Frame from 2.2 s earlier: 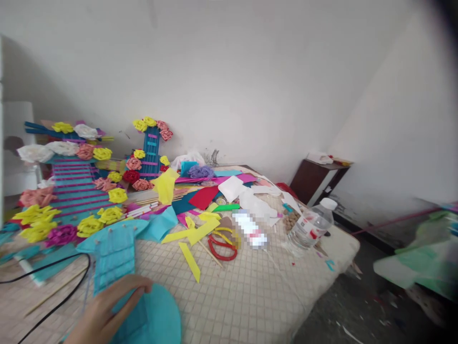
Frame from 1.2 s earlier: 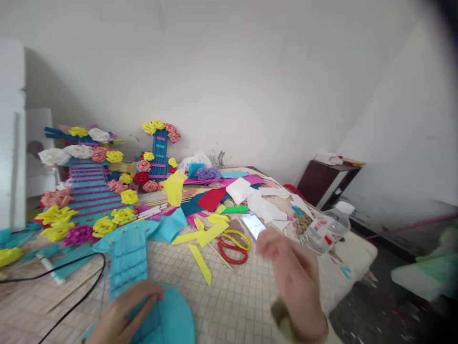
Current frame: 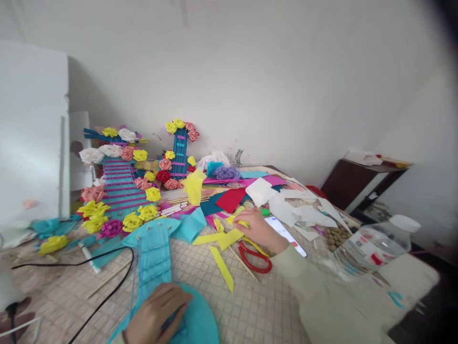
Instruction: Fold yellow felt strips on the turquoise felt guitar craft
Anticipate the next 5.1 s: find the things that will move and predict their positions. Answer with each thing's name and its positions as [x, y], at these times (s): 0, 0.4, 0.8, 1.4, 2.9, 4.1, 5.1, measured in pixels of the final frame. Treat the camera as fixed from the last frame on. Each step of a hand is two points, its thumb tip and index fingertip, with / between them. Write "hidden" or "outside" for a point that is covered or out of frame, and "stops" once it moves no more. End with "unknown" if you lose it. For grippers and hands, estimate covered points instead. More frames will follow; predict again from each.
wide folded yellow felt strip: [230, 238] [227, 237] [204, 272] [192, 311] [186, 312] [192, 308] [195, 312]
left hand: [184, 308]/[196, 301] [181, 312]/[194, 303] [181, 276]/[189, 260] [189, 278]/[189, 277] [174, 275]/[171, 292] [189, 284]/[189, 281] [193, 287]/[194, 272]
right hand: [239, 222]/[235, 222] [234, 234]/[228, 232] [196, 261]/[196, 257] [190, 286]/[192, 289] [185, 320]/[183, 323] [196, 283]/[196, 286] [197, 282]/[199, 291]

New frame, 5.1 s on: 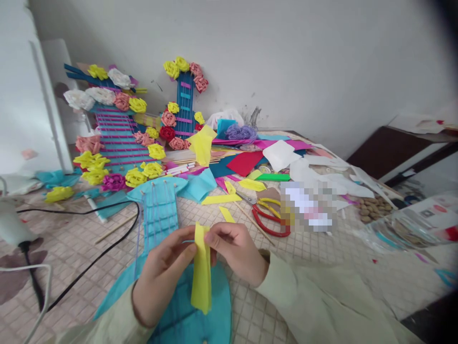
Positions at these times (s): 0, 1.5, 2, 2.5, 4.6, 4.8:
wide folded yellow felt strip: [202, 269] [196, 277] [195, 278] [195, 283] stops
left hand: [199, 244]/[200, 229] [201, 249]/[199, 253] [201, 244]/[197, 258] [204, 251]/[202, 264] unknown
right hand: [204, 239]/[206, 249] [212, 235]/[207, 234] [206, 247]/[196, 244] [201, 235]/[201, 242] stops

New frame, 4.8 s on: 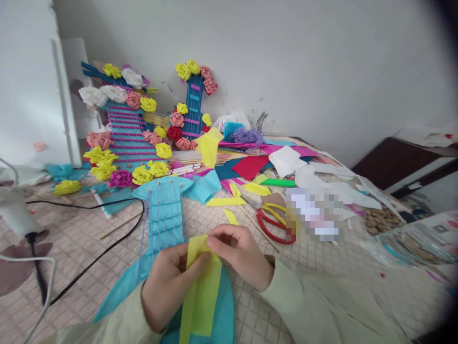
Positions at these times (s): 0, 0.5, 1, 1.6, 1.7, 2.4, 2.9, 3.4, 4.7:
wide folded yellow felt strip: [202, 288] [201, 288] [201, 289] [201, 289] [201, 290] [199, 284] [202, 284] [195, 287] [188, 291]
left hand: [215, 257]/[210, 263] [216, 256]/[211, 262] [213, 258]/[208, 266] [214, 260]/[208, 267] [214, 261]/[208, 267] [210, 254]/[206, 257] [207, 249]/[205, 245] [201, 243]/[199, 246] [200, 241]/[195, 256]
right hand: [206, 242]/[205, 243] [208, 242]/[206, 244] [207, 242]/[206, 243] [208, 240]/[205, 242] [208, 239]/[206, 242] [207, 244]/[204, 248] [206, 251]/[204, 258] [204, 251]/[204, 260] [206, 254]/[207, 263]

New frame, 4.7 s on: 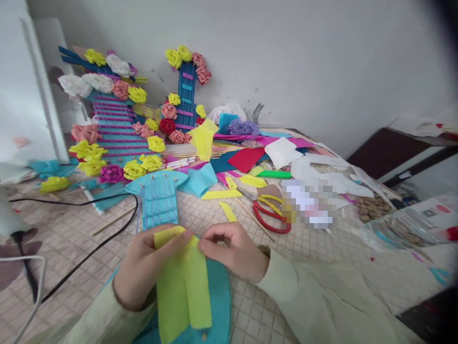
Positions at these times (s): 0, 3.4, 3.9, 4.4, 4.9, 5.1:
wide folded yellow felt strip: [183, 282] hidden [187, 265] [184, 276] [187, 272] [189, 277]

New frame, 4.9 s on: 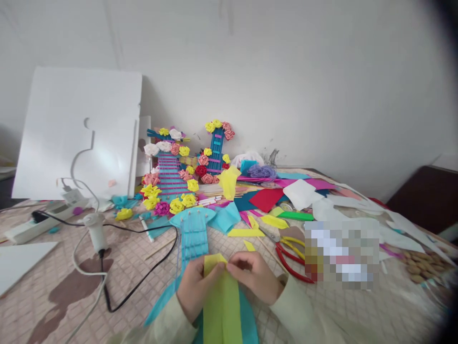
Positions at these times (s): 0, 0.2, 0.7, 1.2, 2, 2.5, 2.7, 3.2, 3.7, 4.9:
wide folded yellow felt strip: [222, 302] [224, 307] [220, 308] [223, 308] [229, 308] [230, 311] [230, 312] [230, 310] [230, 308] [232, 313]
left hand: [226, 264]/[222, 276] [229, 266]/[224, 278] [223, 258]/[222, 268] [228, 263]/[226, 270] [225, 264]/[222, 263] [225, 266]/[225, 263] [227, 269]/[228, 265] [230, 265]/[225, 261] [229, 264]/[223, 257] [233, 272]/[227, 261]

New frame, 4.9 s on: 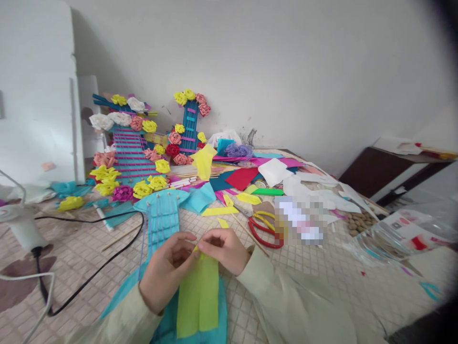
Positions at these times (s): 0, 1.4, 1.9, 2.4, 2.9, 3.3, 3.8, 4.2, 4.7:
left hand: [200, 251]/[196, 241] [201, 251]/[196, 241] [202, 250]/[198, 241] [199, 250]/[195, 242] [199, 250]/[195, 242] [200, 249]/[196, 241] [203, 251]/[199, 253] stops

